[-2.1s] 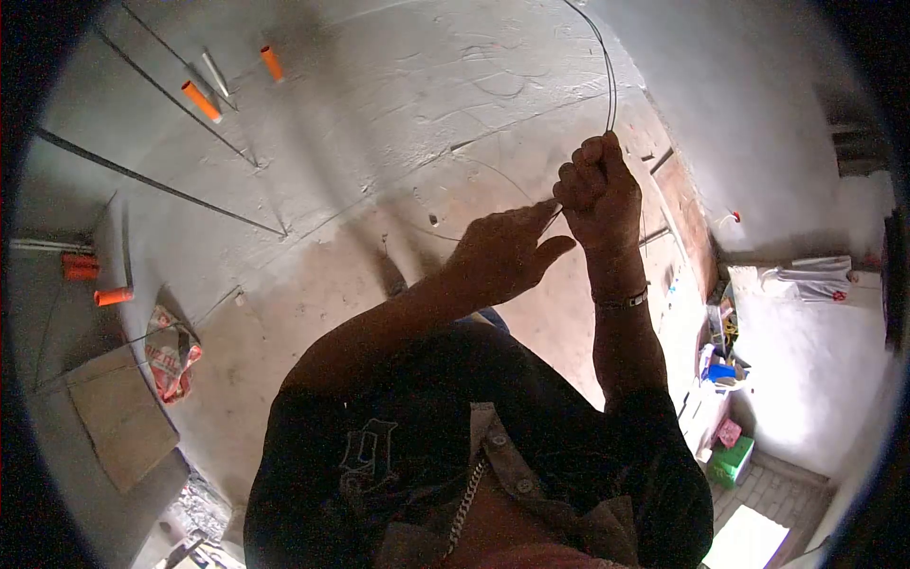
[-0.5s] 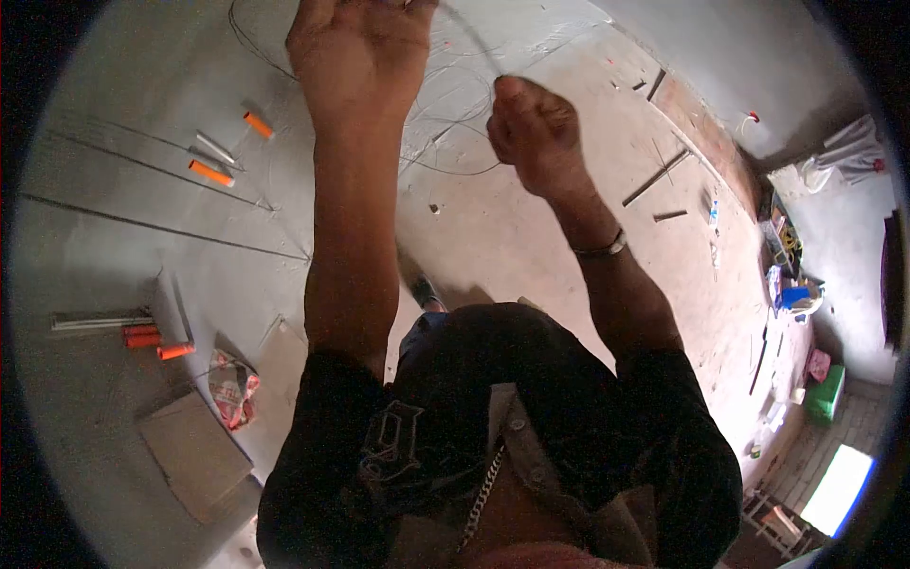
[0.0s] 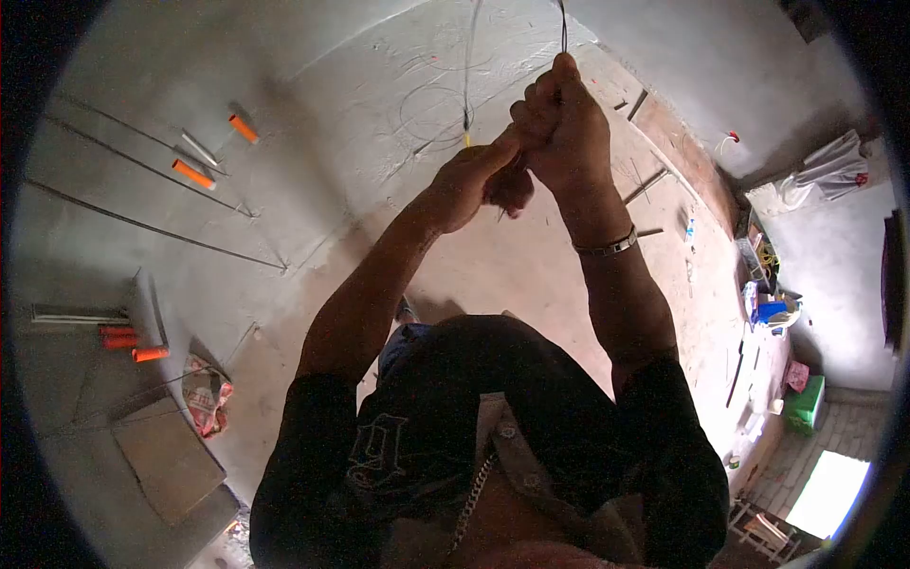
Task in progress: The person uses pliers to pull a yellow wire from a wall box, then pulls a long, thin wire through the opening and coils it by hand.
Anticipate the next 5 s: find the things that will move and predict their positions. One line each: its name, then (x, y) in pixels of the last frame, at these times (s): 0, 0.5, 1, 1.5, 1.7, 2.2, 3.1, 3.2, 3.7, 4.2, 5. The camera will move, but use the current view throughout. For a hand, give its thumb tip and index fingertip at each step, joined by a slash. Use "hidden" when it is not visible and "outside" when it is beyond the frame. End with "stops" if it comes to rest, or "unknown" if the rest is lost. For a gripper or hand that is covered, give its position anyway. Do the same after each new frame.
long thin wire with yellow taped tip: (526, 114) (544, 174) (462, 198) (502, 182) (564, 207) (548, 152) (490, 183) (477, 188) (534, 204) (561, 220) (586, 279)
left hand: (507, 134)/(534, 170) (526, 182)/(532, 227) (392, 77)/(408, 109) (472, 68)/(511, 100) (538, 147)/(565, 174) (537, 156)/(541, 199) (454, 91)/(469, 119) (442, 95)/(459, 118) (521, 117)/(537, 115) (555, 208)/(564, 250) (576, 284)/(574, 268)
right hand: (567, 58)/(556, 97) (571, 80)/(548, 110) (475, 210)/(473, 225) (493, 208)/(497, 218) (597, 120)/(585, 131) (593, 46)/(587, 66) (503, 183)/(481, 221) (495, 186)/(468, 225) (549, 123)/(538, 147) (575, 112)/(570, 151) (575, 226)/(576, 219)

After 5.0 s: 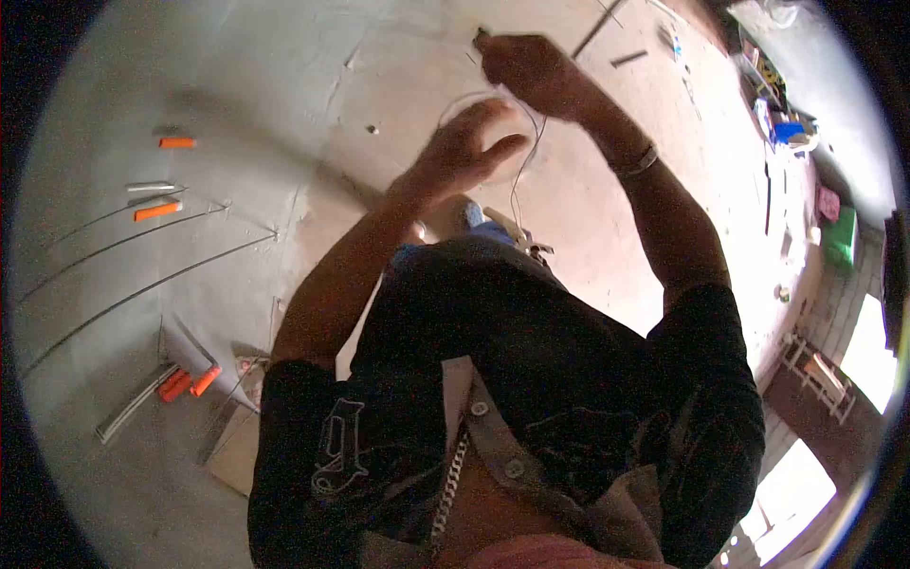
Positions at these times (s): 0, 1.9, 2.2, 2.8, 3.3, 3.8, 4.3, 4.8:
long thin wire with yellow taped tip: (533, 128) (321, 74) (311, 50) (317, 39) (490, 22) (733, 167) (739, 237) (729, 140)
left hand: (521, 140)/(515, 118) (242, 14)/(269, 35) (212, 24)/(234, 34) (174, 8)/(212, 14) outside (751, 159)/(742, 134) (718, 232)/(688, 249) (758, 53)/(742, 85)
right hand: (487, 65)/(486, 55) (290, 47)/(300, 28) (320, 77)/(331, 51) (341, 45)/(359, 52) (499, 44)/(484, 88) (787, 154)/(742, 144) (813, 255)/(784, 241) (678, 137)/(626, 144)

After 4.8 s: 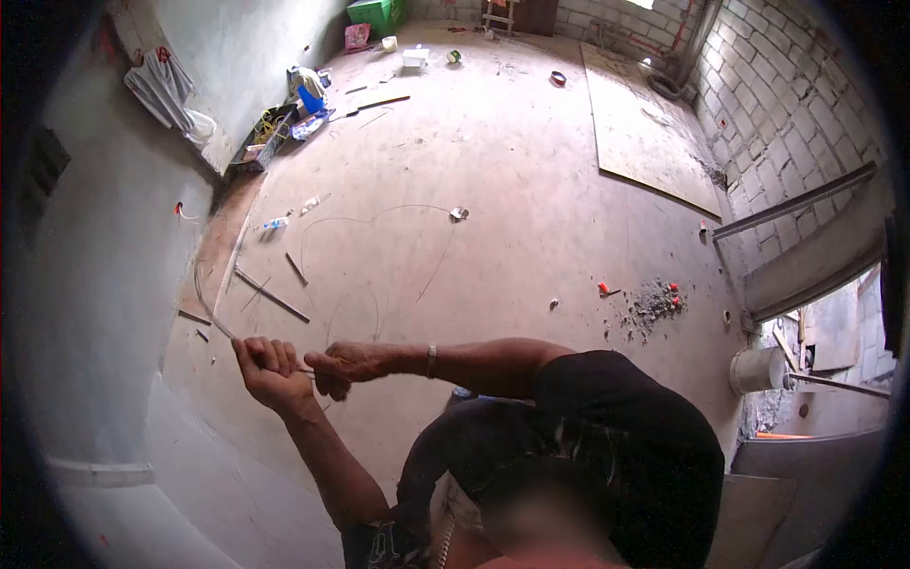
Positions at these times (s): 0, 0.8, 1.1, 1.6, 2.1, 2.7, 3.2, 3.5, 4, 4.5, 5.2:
long thin wire with yellow taped tip: (291, 334) (262, 344) (266, 378) (266, 431) (269, 412) (253, 322) (377, 174) (498, 109) (538, 62) (512, 36) (535, 58)
left hand: (232, 343)/(256, 358) (277, 365)/(312, 359) (266, 381)/(292, 394) (198, 408)/(221, 425) (210, 399)/(224, 408) (340, 401)/(331, 376) (415, 295)/(409, 283) (493, 208)/(494, 214) (524, 121)/(534, 140) (501, 79)/(503, 97) (522, 50)/(531, 60)
right hand: (307, 365)/(327, 387) (240, 298)/(258, 325) (213, 315)/(231, 340) (279, 427)/(300, 442) (289, 434)/(314, 439) (245, 350)/(264, 383) (364, 196)/(370, 237) (490, 106)/(489, 141) (551, 58)/(550, 77) (526, 31)/(519, 45) (537, 101)/(543, 106)

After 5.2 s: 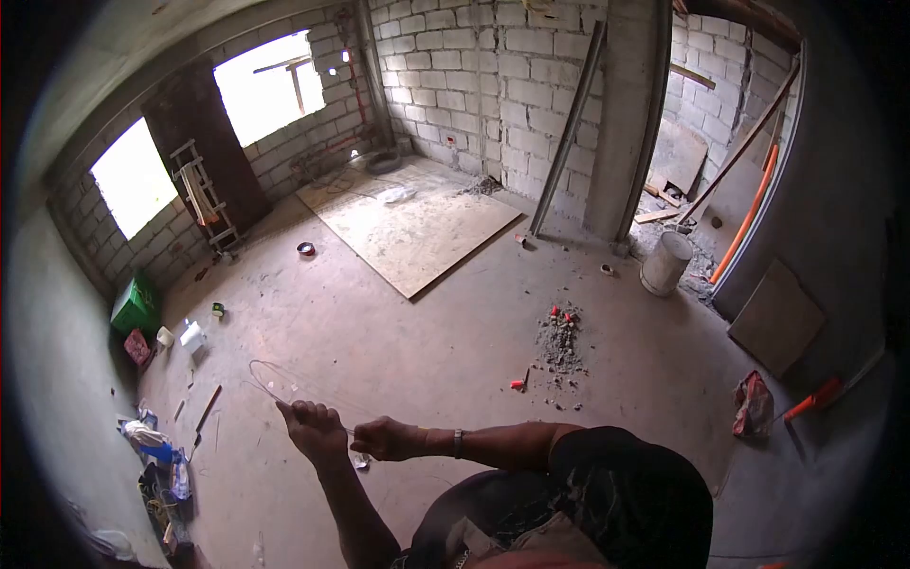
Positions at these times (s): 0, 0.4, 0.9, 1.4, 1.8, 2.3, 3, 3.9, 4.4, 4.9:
long thin wire with yellow taped tip: (299, 398) (318, 377) (335, 383) (409, 358) (319, 424) (287, 438) (312, 465) (261, 540) outside outside
left hand: (277, 403)/(300, 412) (289, 397)/(315, 405) (300, 390)/(327, 400) (445, 420)/(444, 409) (377, 459)/(402, 468) (343, 489)/(341, 465) (285, 467)/(317, 476) (196, 524)/(223, 531) outside/(233, 553) outside
right hand: (356, 449)/(364, 441) (377, 430)/(382, 429) (390, 423)/(401, 434) (403, 358)/(406, 368) (329, 394)/(339, 417) (290, 403)/(296, 420) (308, 432)/(313, 451) (298, 530)/(321, 547) (268, 559)/outside (190, 535)/(210, 559)

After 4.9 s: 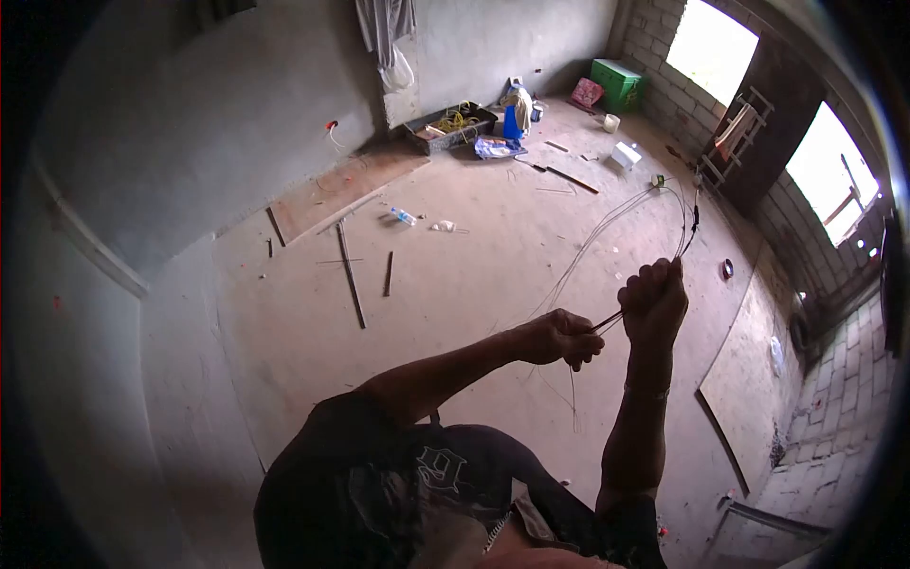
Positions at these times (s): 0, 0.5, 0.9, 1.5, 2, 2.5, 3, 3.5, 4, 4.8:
long thin wire with yellow taped tip: (619, 277) (611, 311) (621, 324) (569, 271) (569, 279) (585, 294) (588, 296) (588, 331) (603, 345) (642, 361)
left hand: (600, 342)/(592, 355) (591, 309)/(602, 353) (591, 343)/(609, 380) (556, 225)/(578, 227) (565, 206)/(584, 212) (597, 304)/(607, 325) (587, 322)/(583, 352) (586, 257)/(595, 277) (630, 278)/(648, 294) (601, 357)/(600, 373)
right hand: (678, 258)/(661, 280) (677, 235)/(664, 252) (679, 231)/(674, 251) (586, 286)/(569, 284) (596, 315)/(579, 334) (644, 290)/(624, 316) (644, 254)/(629, 269) (590, 336)/(573, 351) (645, 322)/(625, 343) (739, 289)/(734, 298)

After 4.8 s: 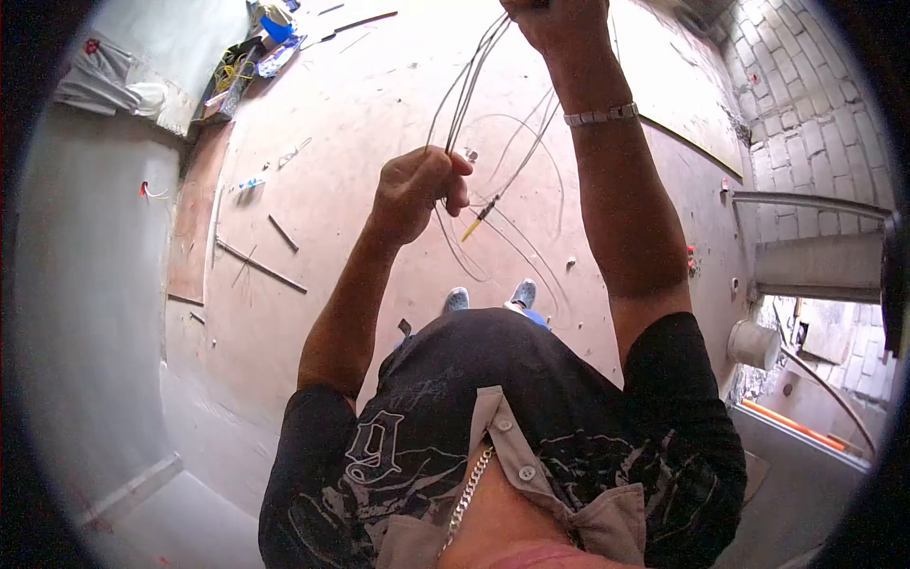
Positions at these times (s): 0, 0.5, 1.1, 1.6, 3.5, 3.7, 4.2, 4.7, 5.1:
long thin wire with yellow taped tip: (498, 121) (454, 119) (405, 120) (377, 127) (258, 207) (247, 185) (262, 198) (326, 219) (393, 196)

